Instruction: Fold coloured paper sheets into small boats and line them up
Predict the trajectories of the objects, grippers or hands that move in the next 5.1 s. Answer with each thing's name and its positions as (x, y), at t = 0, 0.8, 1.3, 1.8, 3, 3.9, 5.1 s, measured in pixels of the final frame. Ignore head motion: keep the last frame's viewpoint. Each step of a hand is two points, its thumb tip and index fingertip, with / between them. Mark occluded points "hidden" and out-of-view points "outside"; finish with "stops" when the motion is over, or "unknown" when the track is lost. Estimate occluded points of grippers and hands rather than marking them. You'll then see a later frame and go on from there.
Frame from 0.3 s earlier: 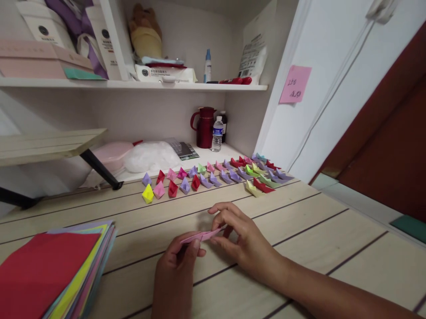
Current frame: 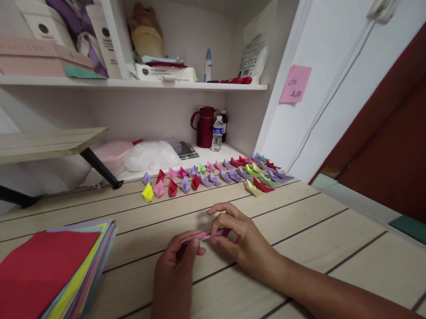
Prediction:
pink paper boat: (201, 236) (200, 239) (201, 243) (204, 247) (208, 252) (215, 249) (216, 239)
left hand: (200, 236)/(199, 234) (201, 244)/(198, 224) (204, 250)/(206, 225) (202, 259)/(209, 228) (200, 264)/(210, 230) (202, 255)/(214, 244) (201, 256)/(211, 248)
right hand: (217, 238)/(214, 241) (217, 238)/(207, 234) (209, 254)/(203, 244) (216, 247)/(203, 246) (216, 248)/(210, 253) (218, 241)/(215, 243) (228, 225)/(224, 220)

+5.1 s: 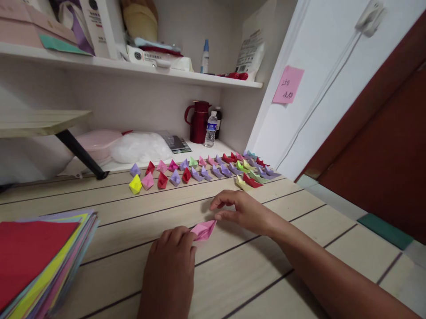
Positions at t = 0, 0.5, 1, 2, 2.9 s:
pink paper boat: (204, 230) (202, 232) (206, 237) stops
left hand: (188, 247)/(197, 240) (188, 247)/(198, 239) (194, 248)/(203, 247) (195, 247)/(203, 252) (192, 249)/(201, 243)
right hand: (216, 217)/(212, 212) (209, 225)/(208, 220) (207, 230)/(201, 228) (213, 234)/(210, 233) (210, 234)/(208, 241)

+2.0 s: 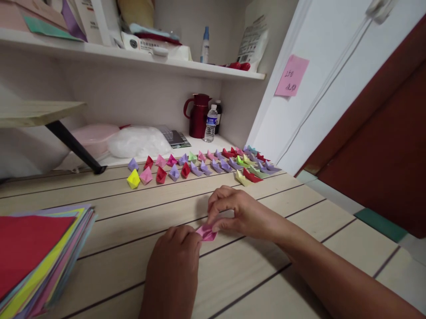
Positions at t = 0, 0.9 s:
left hand: (194, 242)/(202, 246) (191, 243)/(200, 237)

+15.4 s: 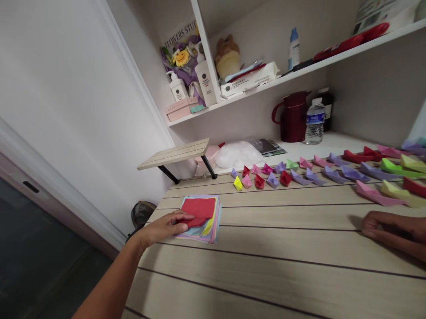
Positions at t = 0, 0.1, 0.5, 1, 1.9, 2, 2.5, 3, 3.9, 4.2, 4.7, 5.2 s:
red paper sheet: (198, 211) (197, 211) (196, 217) (195, 218) stops
left hand: (189, 227)/(195, 219) (188, 227)/(195, 219) (189, 217)/(190, 219) (194, 228)/(196, 214) (199, 243)/(201, 220) (199, 241)/(201, 220) (198, 239)/(200, 221) (200, 244)/(201, 221) (193, 230)/(200, 222) stops

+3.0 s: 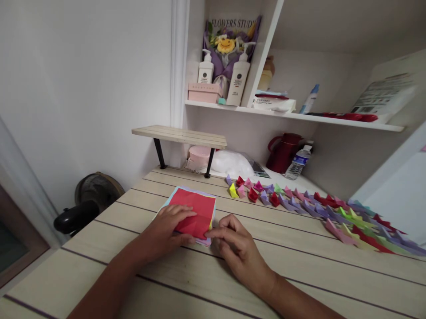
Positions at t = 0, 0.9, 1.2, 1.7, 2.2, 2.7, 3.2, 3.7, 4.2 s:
left hand: (195, 242)/(197, 217) (193, 225)/(197, 217) (194, 226)/(198, 217) (195, 227)/(199, 217) (194, 225)/(199, 217) (194, 228)/(199, 217) (198, 235)/(199, 217) (197, 230)/(199, 217) (197, 237)/(199, 217)
right hand: (222, 240)/(205, 237) (220, 238)/(209, 234) (219, 238)/(207, 237) (219, 235)/(209, 234) (220, 233)/(210, 231) (217, 235)/(206, 228) (223, 234)/(216, 245) (220, 235)/(209, 239) (217, 238)/(203, 231)

